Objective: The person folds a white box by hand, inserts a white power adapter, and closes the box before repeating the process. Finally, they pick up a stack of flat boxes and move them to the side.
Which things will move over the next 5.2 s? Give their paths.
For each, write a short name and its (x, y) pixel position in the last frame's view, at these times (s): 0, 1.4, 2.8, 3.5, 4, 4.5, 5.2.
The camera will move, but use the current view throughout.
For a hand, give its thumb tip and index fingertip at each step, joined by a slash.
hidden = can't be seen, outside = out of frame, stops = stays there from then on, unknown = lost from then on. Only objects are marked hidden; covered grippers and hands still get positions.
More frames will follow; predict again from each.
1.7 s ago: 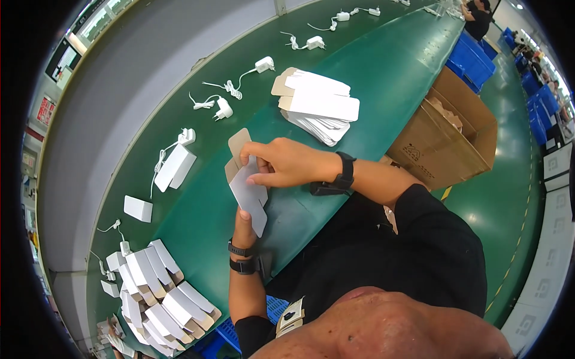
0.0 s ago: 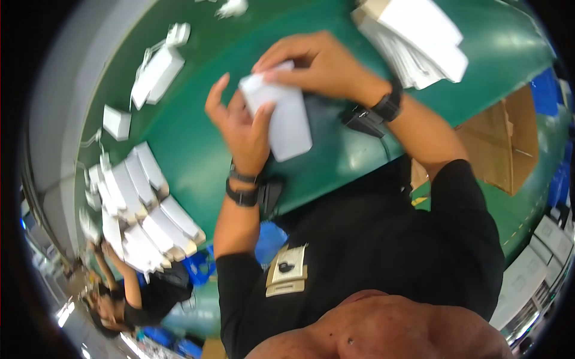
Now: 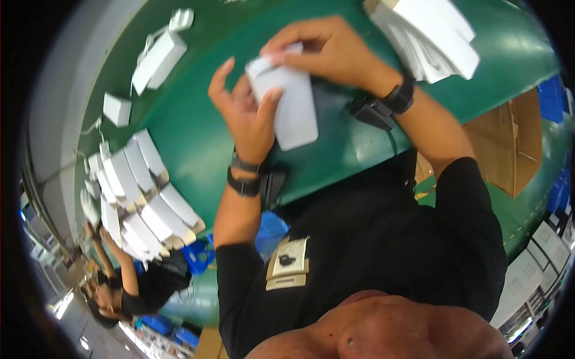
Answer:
white cardboard box: (284, 99) (131, 123) stops
white cardboard box: hidden (361, 111) (278, 223) (264, 194) (254, 183) (254, 159) (265, 150)
left hand: (282, 89)/(232, 62) (237, 155)/(260, 151) (293, 239)/(288, 159) (264, 182)/(228, 133) (261, 185)/(219, 121) (256, 147)/(204, 109) (258, 119)/(224, 96)
right hand: (283, 63)/(273, 57) (360, 90)/(361, 52) (286, 152)/(288, 142) (282, 157)/(257, 103) (263, 138)/(264, 92) (255, 128)/(249, 83) (269, 101)/(261, 97)

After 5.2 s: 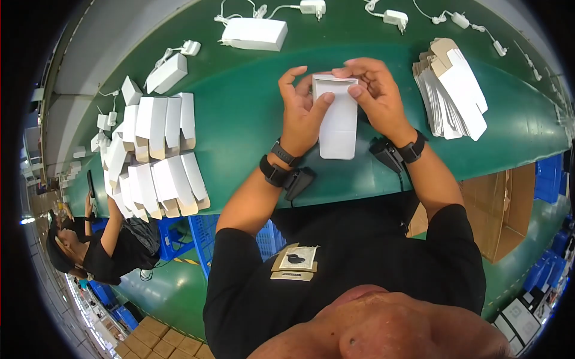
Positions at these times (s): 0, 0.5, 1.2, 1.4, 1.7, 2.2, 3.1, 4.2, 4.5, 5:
white cardboard box: (337, 115) (348, 110) (326, 117) (318, 92) (311, 13) stops
white cardboard box: hidden (458, 83) (458, 83) (458, 83) (458, 83) (459, 65) (380, 87) (330, 102) (332, 105) (326, 114)
left hand: (332, 95)/(311, 70) (353, 105)/(325, 67) (319, 95)/(313, 77) (278, 92)/(277, 81) (278, 93)/(290, 90) (308, 73)/(317, 86) (374, 109)/(380, 73) (322, 88)/(304, 59) (329, 97)/(307, 63) (321, 100)/(313, 68)
right hand: (350, 84)/(345, 80) (358, 82)/(355, 78) (341, 93)/(334, 84) (343, 76)/(338, 69) (355, 64)/(356, 51) (461, 93)/(470, 79) (421, 77)/(418, 50) (343, 75)/(334, 66) (343, 75)/(337, 70) (338, 88)/(331, 84)

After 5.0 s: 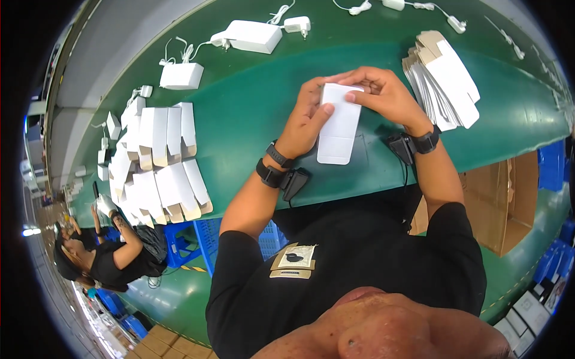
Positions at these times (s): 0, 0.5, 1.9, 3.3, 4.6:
white cardboard box: (339, 121) (299, 98) (310, 28) (219, 74) (219, 74)
white cardboard box: hidden hidden (455, 71) (446, 69) (298, 170)
left hand: (333, 106)/(324, 73) (252, 118)/(252, 104) unknown
right hand: (351, 93)/(343, 89) (316, 83)/(313, 72) (324, 25)/(348, 17) (446, 90)/(446, 85) (319, 152)/(314, 130)

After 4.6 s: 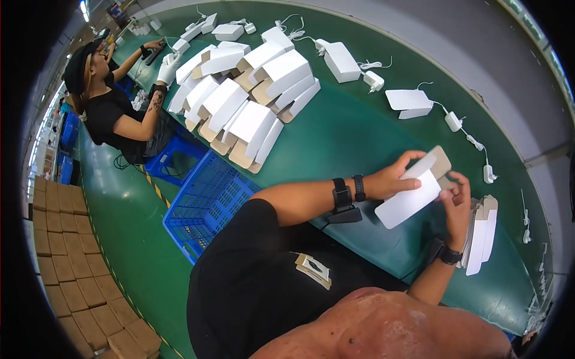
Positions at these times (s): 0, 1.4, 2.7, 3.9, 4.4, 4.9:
white cardboard box: (413, 188) (410, 184) (416, 60) stops
white cardboard box: hidden hidden (491, 211) (425, 209) (425, 216) (422, 209)
left hand: (422, 187)/(430, 163) (428, 169)/(435, 158) (431, 159)/(433, 166) (436, 201)/(443, 182) (433, 208)/(436, 185) (435, 192)/(443, 173)
right hand: (445, 191)/(447, 178) (437, 173)/(436, 163) (499, 229)/(503, 219) (450, 206)/(450, 192) (452, 204)/(450, 194) (452, 187)/(449, 181)

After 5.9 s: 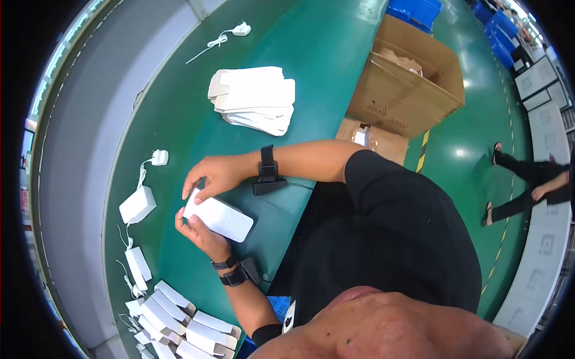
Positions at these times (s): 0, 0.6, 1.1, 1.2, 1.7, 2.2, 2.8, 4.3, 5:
white cardboard box: (216, 215) (198, 214) (166, 157) stops
white cardboard box: (254, 92) (254, 92) (254, 92) (254, 92) (260, 81) (187, 197) (215, 188) (228, 197) (228, 218)
left hand: (191, 217)/(186, 207) (181, 236)/(172, 227) (191, 249)/(195, 238) (192, 243)/(199, 234) (199, 211)/(206, 204) (193, 215)/(190, 185) (210, 185)/(193, 168) (215, 185)/(197, 177) (207, 227)/(186, 214)
right hand: (202, 204)/(189, 199) (189, 193)/(182, 191) (206, 205)/(195, 191) (220, 186)/(206, 167) (281, 97)/(282, 94) (222, 215)/(220, 210) (214, 152)/(207, 147) (209, 171)/(203, 170) (195, 210)/(194, 209)

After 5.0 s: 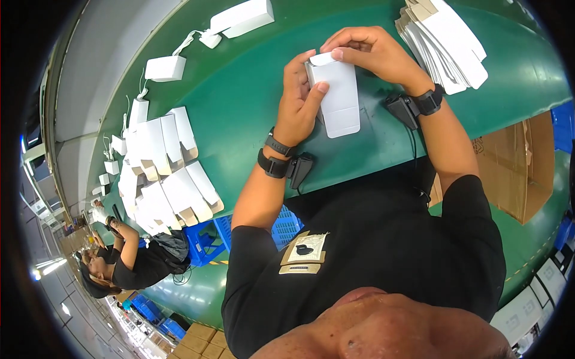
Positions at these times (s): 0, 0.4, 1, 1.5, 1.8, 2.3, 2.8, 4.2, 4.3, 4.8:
white cardboard box: (334, 92) (339, 92) (303, 6) outside stops
white cardboard box: (452, 31) (452, 31) (452, 31) (452, 31) (454, 9) (291, 57) (311, 70) (343, 100) (343, 99) (348, 122)
left hand: (327, 85)/(309, 50) (332, 82)/(317, 51) (307, 67)/(300, 48) (381, 64)/(381, 52) (359, 69)/(367, 63) (397, 117)/(358, 34) (339, 113)/(344, 57) (336, 101)/(301, 63) (335, 101)/(299, 63) (317, 159)/(289, 114)
right hand: (335, 56)/(328, 53) (339, 53)/(331, 50) outside (524, 60)/(539, 48) (512, 67)/(515, 62) (434, 112)/(434, 92) (398, 84)/(393, 56) (349, 75)/(340, 69) (346, 75)/(339, 67) (334, 122)/(325, 121)

